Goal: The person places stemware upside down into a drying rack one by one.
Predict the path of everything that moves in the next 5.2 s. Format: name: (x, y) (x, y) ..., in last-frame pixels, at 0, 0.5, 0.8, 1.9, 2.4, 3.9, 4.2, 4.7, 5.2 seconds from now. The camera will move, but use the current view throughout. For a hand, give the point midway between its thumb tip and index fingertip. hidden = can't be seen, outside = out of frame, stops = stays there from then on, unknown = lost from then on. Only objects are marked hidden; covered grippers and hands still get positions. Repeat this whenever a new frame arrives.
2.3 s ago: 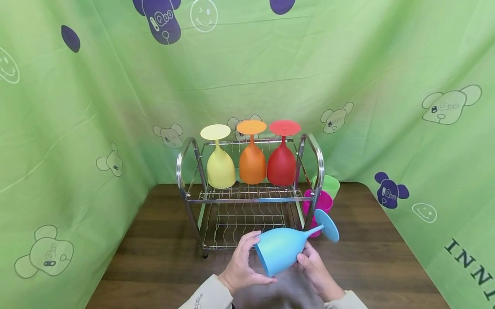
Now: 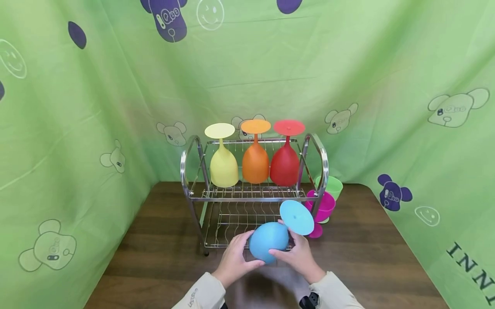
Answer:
blue plastic goblet: (278, 234) (275, 231) (276, 228) (274, 226) (274, 220) (277, 210) stops
left hand: (272, 246) (253, 234) (231, 228) (208, 211) (207, 207) (208, 214) stops
right hand: (287, 235) (286, 233) (286, 228) (285, 226) (284, 218) (289, 209) (289, 208) (292, 208) (293, 213)

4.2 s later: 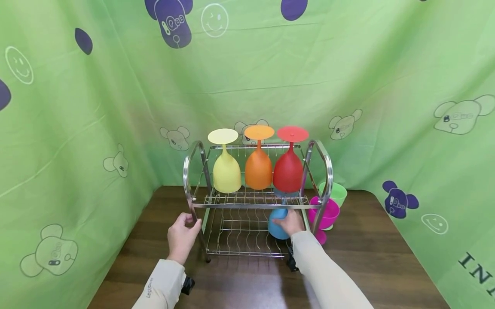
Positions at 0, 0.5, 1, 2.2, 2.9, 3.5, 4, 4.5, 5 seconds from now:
magenta plastic goblet: (325, 217) (325, 217) (325, 217) (325, 217) (325, 217) (324, 218) (323, 218) (325, 222) (335, 236)
left hand: (210, 219) (211, 221) (211, 222) (212, 223) (219, 231) (280, 259) (291, 269) (293, 268) (300, 262)
right hand: (292, 214) (295, 214) (297, 219) (339, 261) (348, 229) (338, 222) (332, 219) (340, 223) (351, 236)

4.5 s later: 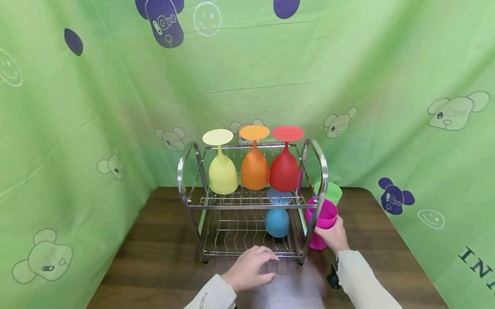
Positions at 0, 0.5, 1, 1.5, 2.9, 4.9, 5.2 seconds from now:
magenta plastic goblet: (322, 221) (331, 234) (332, 250) (315, 267) (288, 263) (294, 242) (293, 244)
left hand: (290, 267) (297, 261) (293, 260) (295, 259) (289, 265) (281, 252) (278, 252)
right hand: (336, 221) (348, 234) (349, 253) (328, 269) (295, 262) unknown

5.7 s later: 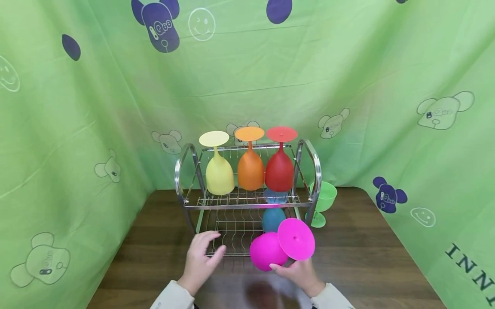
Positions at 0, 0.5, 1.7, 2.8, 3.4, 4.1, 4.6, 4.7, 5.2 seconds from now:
magenta plastic goblet: (278, 247) (265, 239) (249, 227) (247, 220) (248, 217) stops
left hand: (236, 240) (200, 227) (204, 223) (205, 225) stops
right hand: (289, 249) (279, 242) (264, 232) (260, 222) (261, 218) (264, 216) (277, 231) (282, 236) (311, 248)

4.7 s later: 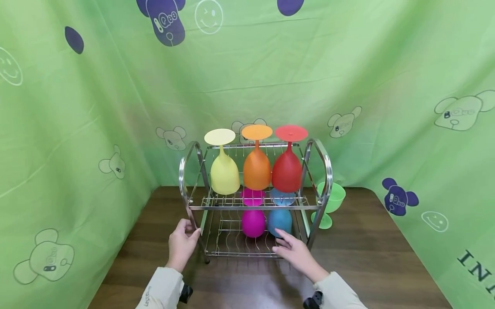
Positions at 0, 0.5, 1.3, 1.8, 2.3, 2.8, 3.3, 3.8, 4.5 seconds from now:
green plastic goblet: (331, 203) (331, 203) (331, 203) (331, 203) (330, 205) (333, 227) (335, 227) (339, 227) (332, 255)
left hand: (210, 228) (209, 227) (232, 237) (243, 247) (241, 248) (239, 250) (254, 259) (262, 253) (283, 246)
right hand: (288, 238) (318, 252) (349, 221) (351, 203) (345, 205) (350, 226) (356, 225) (352, 229) (349, 257)

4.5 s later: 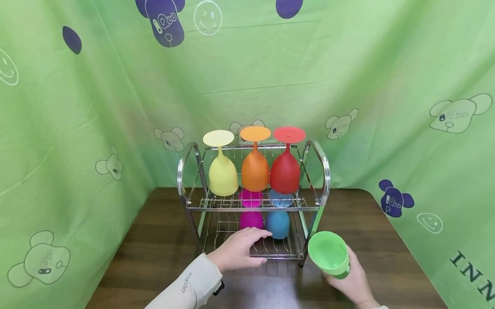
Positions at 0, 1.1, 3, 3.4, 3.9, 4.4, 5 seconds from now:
green plastic goblet: (329, 256) (284, 271) (291, 249) (275, 251) (248, 240) (229, 232) hidden
left hand: (282, 247) (296, 271) (277, 258) (252, 249) (204, 221) (208, 220) unknown
right hand: (346, 258) (301, 271) (302, 252) (285, 254) (262, 242) (246, 235) unknown

